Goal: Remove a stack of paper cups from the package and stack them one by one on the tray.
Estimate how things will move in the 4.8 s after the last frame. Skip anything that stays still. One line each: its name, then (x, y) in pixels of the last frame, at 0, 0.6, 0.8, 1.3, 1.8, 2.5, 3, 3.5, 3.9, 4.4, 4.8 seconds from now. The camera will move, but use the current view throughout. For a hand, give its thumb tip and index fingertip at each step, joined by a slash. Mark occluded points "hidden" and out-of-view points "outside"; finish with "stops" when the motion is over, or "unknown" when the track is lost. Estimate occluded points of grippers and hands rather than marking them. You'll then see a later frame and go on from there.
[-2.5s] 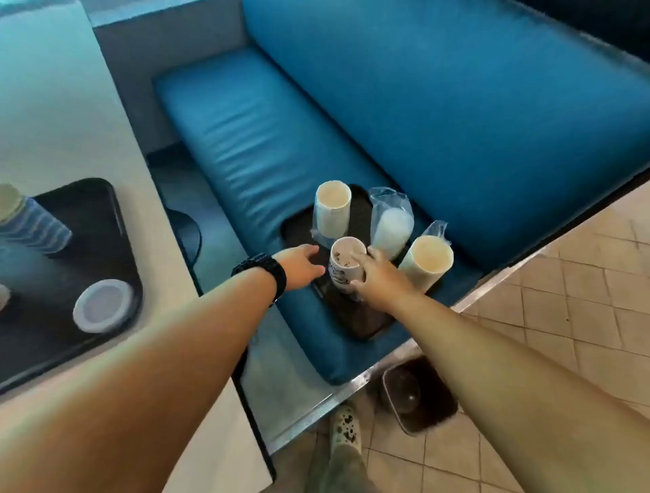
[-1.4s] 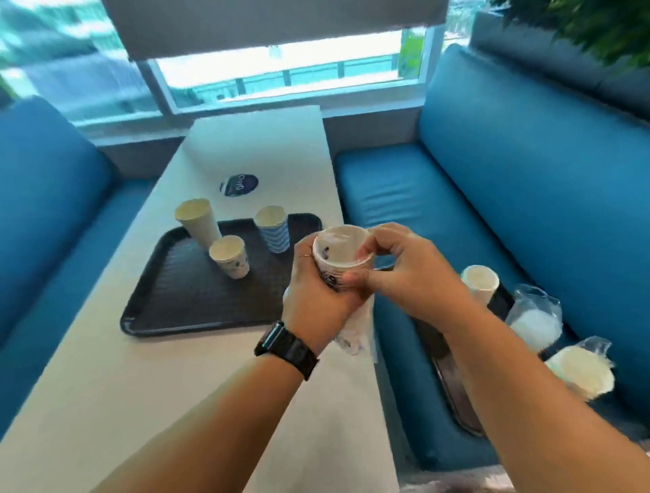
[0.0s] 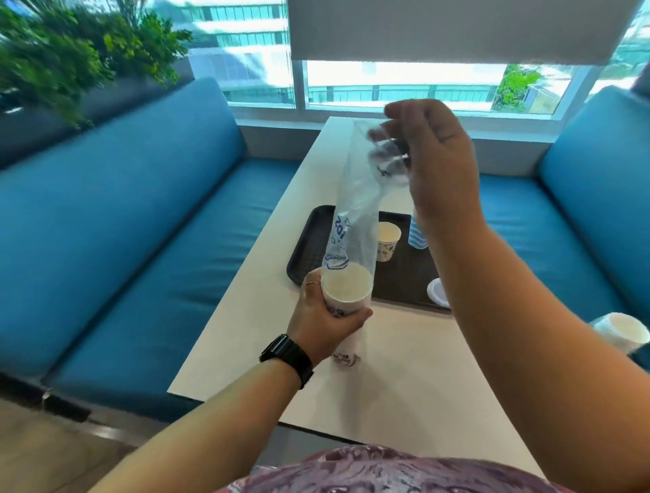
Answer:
clear printed plastic cup sleeve: (353, 234) (353, 242) (347, 246) (351, 257) (359, 258) (360, 284) (361, 282) (356, 297) (357, 281) (354, 287) (351, 310)
left hand: (366, 314)/(332, 273) (365, 331)/(332, 291) (365, 344)/(334, 316) (312, 325)/(323, 303) (322, 301)/(321, 302) (321, 319)/(322, 321) (323, 330)/(323, 323) (329, 347)/(325, 340) (315, 324)/(319, 313) (317, 319)/(316, 320) (321, 334)/(322, 336)
right hand: (406, 108)/(385, 118) (326, 315)/(347, 258) (325, 323)/(346, 275) (332, 339)/(345, 292) (370, 314)/(370, 309) (377, 329)/(373, 331) (372, 331)/(371, 328) (365, 350)/(367, 359) (372, 334)/(367, 317) (370, 325)/(371, 328) (368, 347)/(363, 351)

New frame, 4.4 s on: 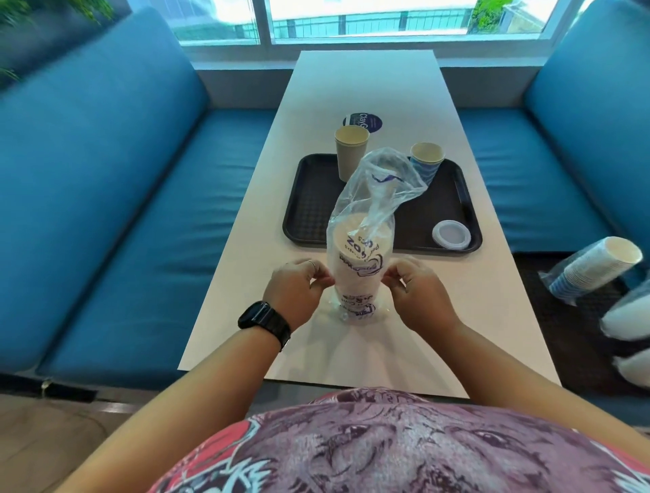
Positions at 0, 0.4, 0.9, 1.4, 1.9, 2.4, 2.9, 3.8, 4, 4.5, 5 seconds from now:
clear printed plastic cup sleeve: (364, 239) (361, 264) (356, 274) (355, 269) (362, 271) (364, 270) (363, 270) (358, 277) (356, 289) (356, 281) (357, 283)
left hand: (328, 277)/(326, 278) (332, 291)/(333, 294) (332, 303)/(331, 296) (332, 297)/(334, 288) (331, 280)/(326, 286) (328, 282)/(329, 284) (334, 291)/(332, 273) (328, 282)/(329, 286) (330, 292)/(329, 293) (331, 315)/(319, 256) (376, 291)/(342, 241)
right hand: (384, 277)/(385, 280) (382, 299)/(377, 303) (379, 298)/(376, 279) (380, 282)/(382, 286) (385, 282)/(389, 288) (387, 281)/(391, 288) (383, 281)/(381, 285) (377, 295)/(370, 296) (375, 302)/(372, 298) (372, 304)/(375, 254) (340, 308)/(352, 257)

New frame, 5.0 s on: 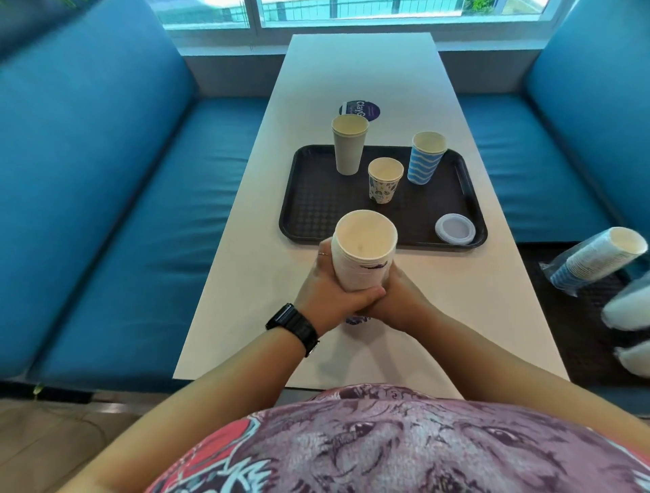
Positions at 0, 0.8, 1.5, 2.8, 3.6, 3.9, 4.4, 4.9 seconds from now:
stack of patterned paper cups: (362, 264) (362, 267) (378, 258) (303, 264) (312, 231) (312, 225) (307, 226) (305, 230)
clear printed plastic cup sleeve: (361, 285) (360, 318) (375, 353) (265, 353) (279, 307) (281, 299) (274, 305) (274, 312)
small patterned paper cup: hidden hidden hidden (315, 220) (389, 138) (382, 163) (379, 167) (377, 161)
left hand: (380, 293)/(343, 240) (371, 315)/(348, 290) (407, 281)/(353, 211) (321, 280)/(303, 210) (328, 240)/(304, 180) (327, 234)/(302, 179) (322, 240)/(297, 184) (320, 242)/(293, 184)
right hand: (343, 311)/(353, 256) (349, 305)/(372, 246) (400, 237)/(399, 209) (326, 220)/(321, 227) (394, 136)/(393, 134) (387, 166)/(387, 165) (390, 171)/(377, 162) (320, 188)/(320, 186)

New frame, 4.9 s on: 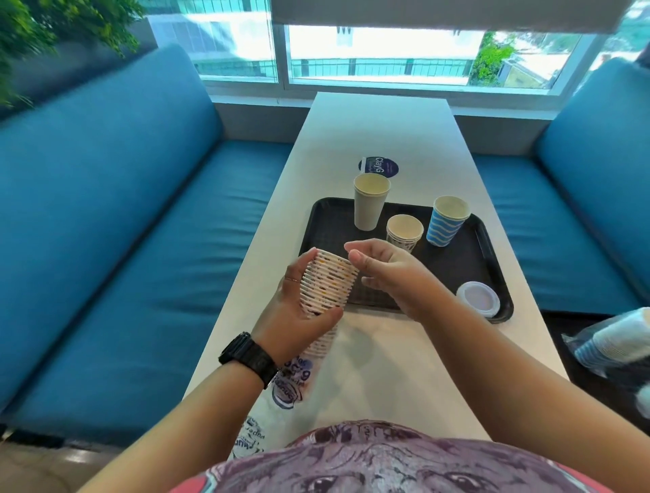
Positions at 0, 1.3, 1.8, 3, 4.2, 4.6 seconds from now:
clear printed plastic cup sleeve: (283, 391) (268, 398) (280, 391) (295, 373) (284, 398) (280, 400)
small patterned paper cup: hidden (321, 265) (334, 254) (403, 227) stops
left hand: (338, 310)/(315, 248) (324, 317)/(308, 257) (332, 311)/(314, 252) (340, 299)/(324, 248) (335, 310)/(313, 257) (332, 306)/(324, 262)
right hand: (344, 256)/(342, 251) (333, 263)/(332, 269) (348, 248)/(344, 246) (421, 237)/(409, 228) (342, 267)/(339, 272) (341, 263)/(330, 259)

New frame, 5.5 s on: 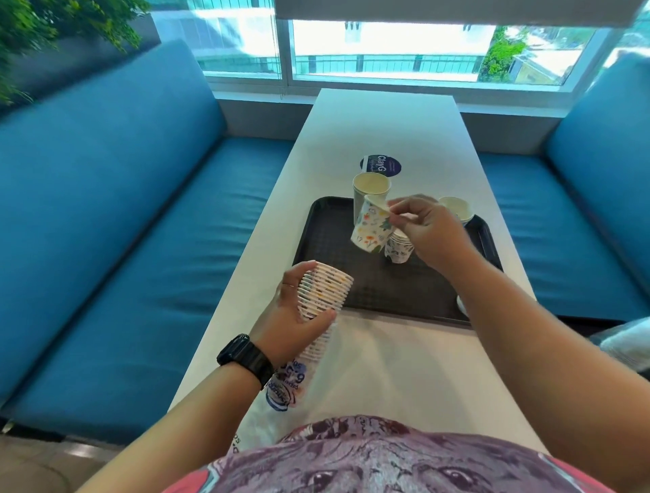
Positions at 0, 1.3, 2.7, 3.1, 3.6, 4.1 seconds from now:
small patterned paper cup: (373, 225) (403, 222) (403, 222) hidden hidden hidden
small patterned paper cup: hidden hidden (336, 257) (356, 237) (403, 209) (399, 225)
left hand: (330, 312)/(312, 262) (328, 303)/(310, 256) (337, 300)/(314, 257) stops
right hand: (390, 218)/(386, 217) (374, 240)/(366, 235) (344, 244)/(338, 243) (372, 225)/(371, 222) (410, 213)/(410, 208) (413, 242)/(403, 230)

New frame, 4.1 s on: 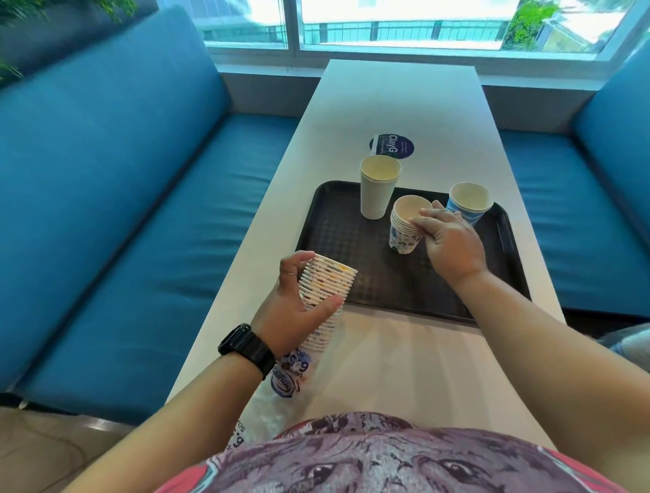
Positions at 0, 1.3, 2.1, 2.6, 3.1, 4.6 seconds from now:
stack of patterned paper cups: (323, 298) (314, 309) (320, 310) (319, 300) (321, 300) (308, 303)
clear printed plastic cup sleeve: (279, 387) (274, 407) (281, 402) (280, 391) (284, 389) (266, 402)
small patterned paper cup: hidden (328, 268) (414, 201) (415, 207) (409, 211) (414, 217)
left hand: (335, 300)/(310, 254) (330, 304)/(302, 263) (335, 305)/(307, 263) (332, 297)/(306, 257) (334, 298)/(310, 259) (325, 299)/(294, 260)
right hand: (423, 233)/(413, 220) (349, 258)/(343, 258) (399, 193)/(416, 177) (398, 213)/(419, 184) (403, 203)/(415, 187) (334, 260)/(329, 265)

